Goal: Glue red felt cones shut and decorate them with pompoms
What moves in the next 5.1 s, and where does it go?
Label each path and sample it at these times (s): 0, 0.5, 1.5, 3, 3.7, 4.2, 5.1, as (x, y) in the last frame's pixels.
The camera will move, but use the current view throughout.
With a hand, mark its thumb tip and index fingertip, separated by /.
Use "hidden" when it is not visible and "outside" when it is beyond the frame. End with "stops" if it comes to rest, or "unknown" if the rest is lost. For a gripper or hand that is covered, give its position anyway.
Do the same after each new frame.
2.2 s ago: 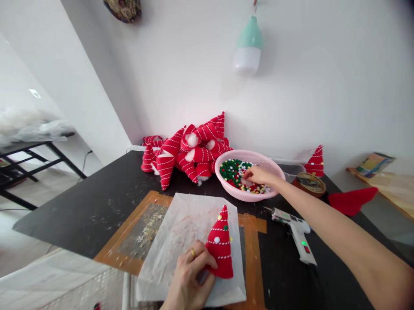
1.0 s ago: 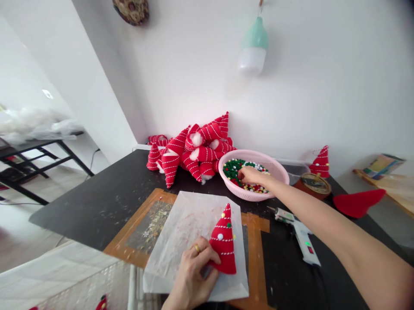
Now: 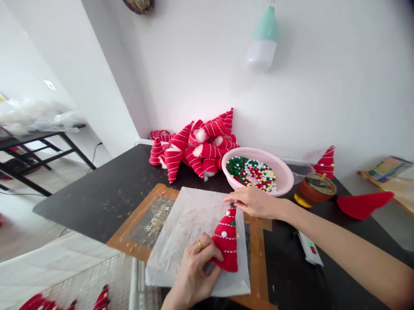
red felt cone with white stitching: (226, 241) (226, 242) (226, 237) (227, 234) stops
white hot glue gun: (309, 247) (309, 247) hidden (291, 229) (279, 233) (277, 235) (284, 234)
green pompom: (232, 202) (233, 207) (236, 207) (242, 206) stops
left hand: (214, 261)/(221, 264) (216, 259)/(222, 265) (212, 246)/(217, 238) (214, 246)/(226, 246) stops

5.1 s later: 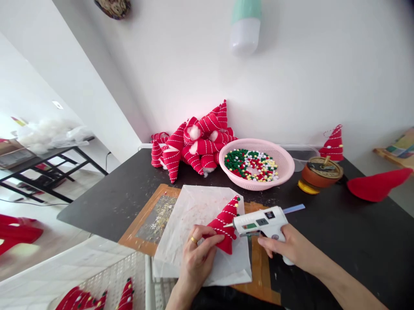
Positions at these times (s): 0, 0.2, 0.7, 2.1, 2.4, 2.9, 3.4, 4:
white hot glue gun: (268, 224) (277, 214) (272, 215) (270, 216) (270, 216) (271, 217) (271, 216) (286, 206)
right hand: (258, 237)/(261, 242) (264, 225)/(267, 236) (260, 224)/(261, 231) (258, 225)/(261, 233) (259, 226)/(263, 234) (259, 226)/(265, 236) (259, 227)/(264, 234) (274, 208)/(278, 217)

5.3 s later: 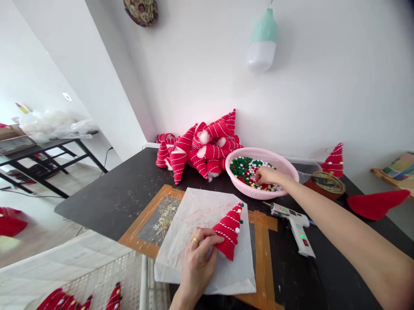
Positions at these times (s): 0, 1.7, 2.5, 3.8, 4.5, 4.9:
right hand: (254, 181)/(255, 179) (258, 173)/(259, 171) (260, 175)/(261, 173) (262, 171)/(264, 170) (255, 169)/(249, 164) (261, 172)/(254, 168)

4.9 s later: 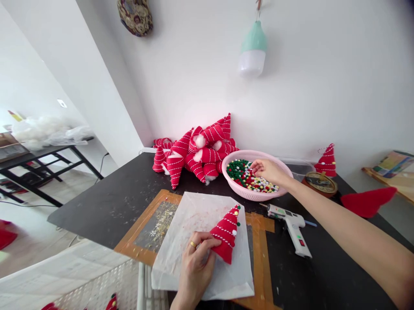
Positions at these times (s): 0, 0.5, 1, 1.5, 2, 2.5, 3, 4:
yellow pompom: hidden hidden (250, 174) (220, 223) (221, 225) stops
right hand: (257, 174)/(250, 170) (252, 176)/(253, 174) (250, 174)/(253, 179) (224, 224)/(219, 226) (225, 227)/(220, 231) (232, 223)/(222, 227) (251, 183)/(253, 183) (234, 216)/(229, 218)

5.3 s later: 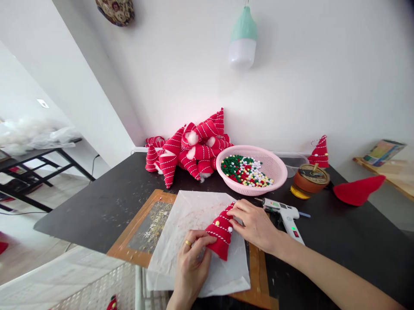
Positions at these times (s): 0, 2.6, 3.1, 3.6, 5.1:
red felt cone with white stitching: (190, 166) (186, 167) (199, 178) (200, 200) (225, 219)
left hand: (206, 245)/(216, 241) (189, 173)/(199, 169) (191, 167)/(194, 164) (197, 209)/(194, 191) (202, 243)/(215, 224)

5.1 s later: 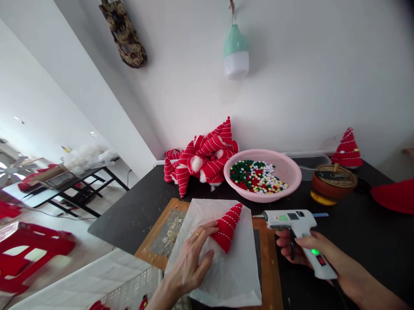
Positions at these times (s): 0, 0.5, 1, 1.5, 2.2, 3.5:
white hot glue gun: (299, 228) (297, 227) (287, 230) (276, 230) (267, 239) (274, 234)
left hand: (210, 251)/(221, 232) (211, 242)/(211, 241) (216, 240)/(219, 233) (218, 241)/(223, 241) (219, 241)/(223, 245) (219, 241)/(223, 240)
right hand: (294, 237)/(283, 235) (289, 234)/(283, 237) (279, 237)/(272, 243) (266, 237)/(263, 248) (256, 248)/(260, 262) (264, 242)/(270, 261)

